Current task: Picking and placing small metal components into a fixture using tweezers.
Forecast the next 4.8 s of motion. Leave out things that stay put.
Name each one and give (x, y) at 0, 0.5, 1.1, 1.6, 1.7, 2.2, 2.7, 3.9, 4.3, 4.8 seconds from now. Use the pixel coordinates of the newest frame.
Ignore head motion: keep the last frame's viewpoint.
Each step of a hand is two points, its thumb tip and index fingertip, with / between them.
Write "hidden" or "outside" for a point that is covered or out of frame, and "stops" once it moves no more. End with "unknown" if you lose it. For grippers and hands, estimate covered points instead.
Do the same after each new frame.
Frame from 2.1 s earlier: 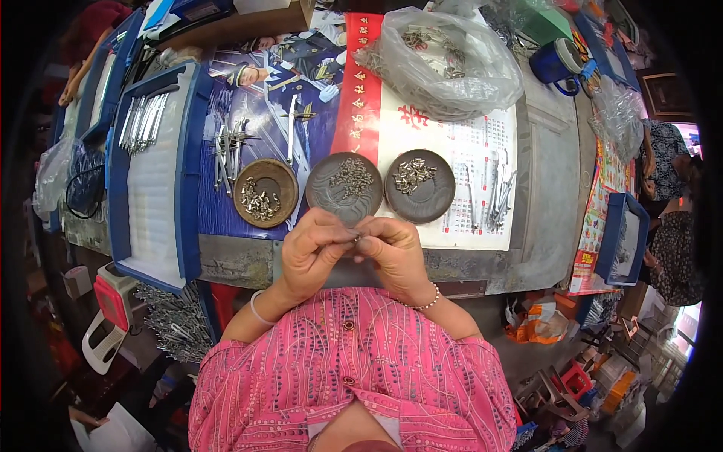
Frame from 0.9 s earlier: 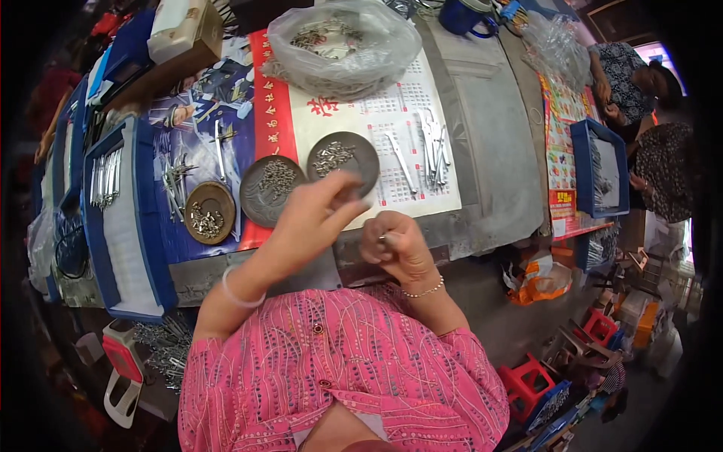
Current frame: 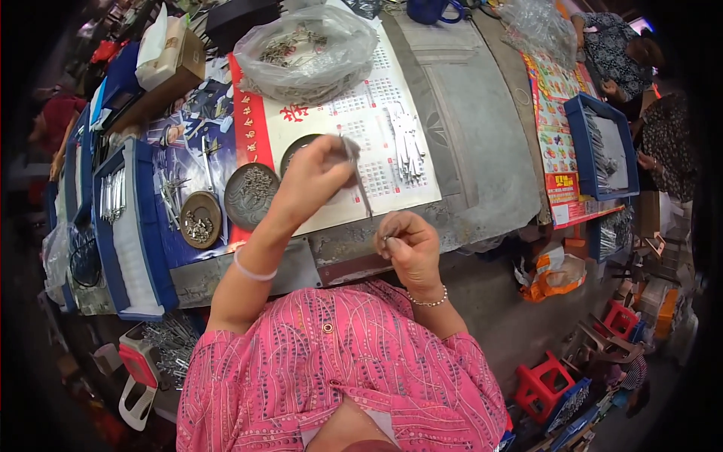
plain silver compass leg: (357, 176) (269, 245) (268, 238) (266, 244) (267, 247) (273, 250) (287, 246) (259, 232) (271, 237) (269, 240)
small metal pivot nut: (387, 238) (289, 236) (269, 239) (266, 244) (268, 246) (275, 252) hidden hidden hidden hidden
left hand: (353, 166)/(350, 152) (258, 234)/(274, 230) (256, 230)/(279, 234) (253, 237)/(278, 241) (254, 241)/(275, 243) (262, 247)/(274, 250) (279, 253)/(291, 249) (259, 241)/(260, 233) (263, 250)/(259, 240) (263, 256)/(262, 249)
right hand: (382, 239)/(387, 236) (295, 240)/(297, 231) (277, 244)/(280, 235) (277, 246)/(281, 237) (279, 248)/(282, 239) (285, 256)/(287, 246) (288, 255)/(291, 226) (269, 238)/(264, 228) (269, 248)/(265, 229) (268, 250)/(264, 237)

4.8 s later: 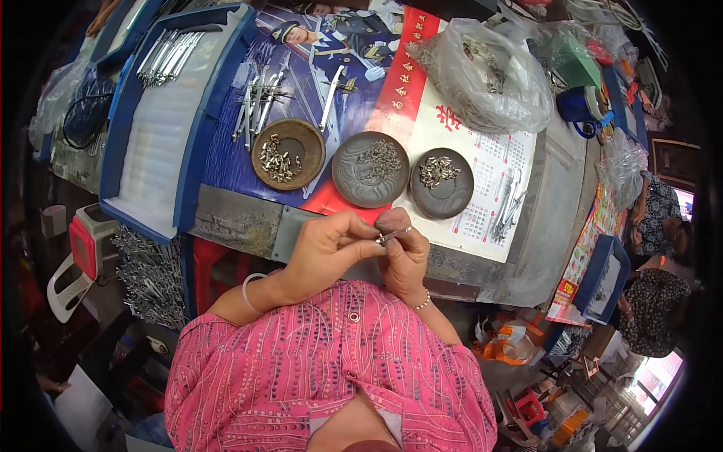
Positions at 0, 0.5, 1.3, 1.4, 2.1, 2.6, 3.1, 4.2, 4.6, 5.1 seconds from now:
plain silver compass leg: (392, 235) (388, 228) (379, 231) (380, 231) (390, 225) (384, 232) (389, 218) (388, 217) (390, 222) (398, 200)
silver compass leg with threaded cross rod: (331, 97) (331, 97) (320, 66) (320, 65) (344, 168) (361, 222) (375, 234) (372, 237) (365, 225) (360, 219)
left hand: (375, 247)/(374, 238) (386, 249)/(373, 237) (340, 86)/(332, 67) (340, 84)/(332, 66) (354, 156)/(356, 138) (362, 228)/(362, 211) (368, 240)/(370, 226) (367, 245)/(365, 231) (360, 237)/(357, 225) (361, 224)/(355, 218)
right hand: (383, 244)/(380, 226) (391, 227)/(384, 226) (398, 216)/(384, 214) (399, 217)/(384, 215) (409, 212)/(391, 212) (408, 217)/(382, 217) (396, 222)/(380, 215) (394, 220)/(380, 214) (382, 224)/(383, 212) (389, 203)/(384, 197)

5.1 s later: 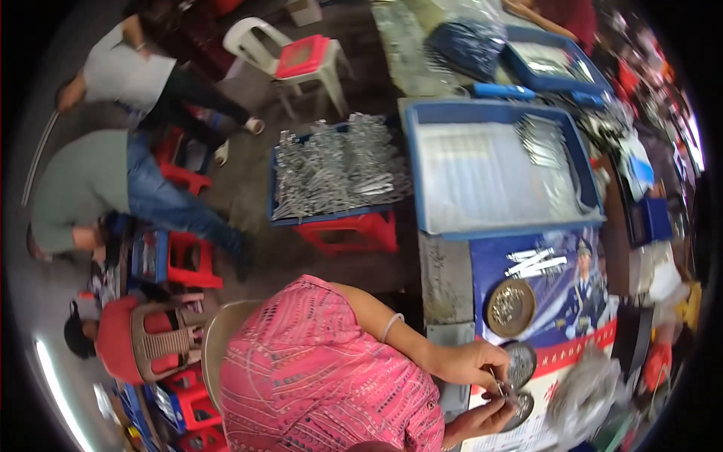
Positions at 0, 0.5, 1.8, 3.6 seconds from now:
plain silver compass leg: (507, 398) (495, 371) hidden hidden
silver compass leg with threaded cross rod: (500, 390) (490, 367) hidden hidden
left hand: (495, 390)/(497, 385) (494, 371)/(493, 361) (485, 369)/(482, 361) (486, 371)/(485, 367)
right hand: (505, 394)/(503, 387) (505, 368)/(505, 363) (488, 363)/(481, 368) (475, 381)/(467, 372)

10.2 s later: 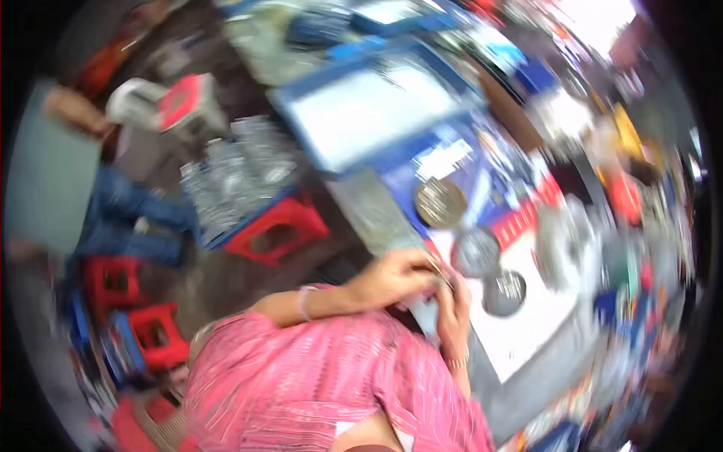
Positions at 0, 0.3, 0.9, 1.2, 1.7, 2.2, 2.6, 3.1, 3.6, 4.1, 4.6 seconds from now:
plain silver compass leg: (439, 289) (439, 287) (467, 287) (472, 289) (461, 290) (454, 285) (455, 284) (462, 281) stops
silver compass leg with threaded cross rod: (435, 285) (435, 282) (465, 283) (469, 284) (459, 285) (450, 280) (451, 279) (459, 277) stops
left hand: (437, 283)/(447, 276) (439, 280)/(447, 275) (470, 279)/(477, 274) (472, 280)/(479, 275) (464, 279)/(470, 277) (463, 273)/(469, 270) (449, 287)/(462, 273) (447, 297)/(464, 272) (437, 291)/(452, 273) (446, 282)/(457, 264) (443, 284)/(457, 269)
right hand: (444, 285)/(441, 270) (440, 288)/(442, 278) (475, 286)/(470, 288) (481, 289)/(475, 285) (468, 288)/(461, 287) (465, 281)/(454, 284) (465, 281)/(457, 288) (460, 279)/(459, 275) (452, 280)/(453, 278) (463, 281)/(462, 271) (463, 279)/(462, 273)

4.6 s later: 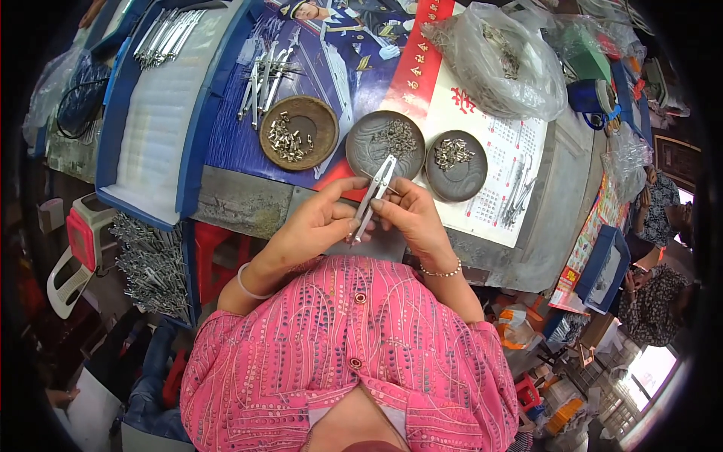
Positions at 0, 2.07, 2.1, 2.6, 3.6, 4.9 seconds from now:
plain silver compass leg: (376, 200) (369, 208) (370, 208) (370, 210) (375, 206) (374, 215)
silver compass leg with threaded cross rod: (367, 198) (361, 207) (362, 207) (361, 208) (367, 203) (365, 212)
left hand: (358, 223)/(366, 184) (364, 210)/(368, 181) (364, 211)/(369, 181) (365, 213)/(371, 183) (364, 218)/(369, 184) (366, 205)/(375, 188)
right hand: (376, 201)/(372, 191) (375, 197)/(368, 206) (375, 197)/(368, 207) (380, 199)/(368, 204) (378, 199)/(368, 191) (381, 198)/(374, 208)

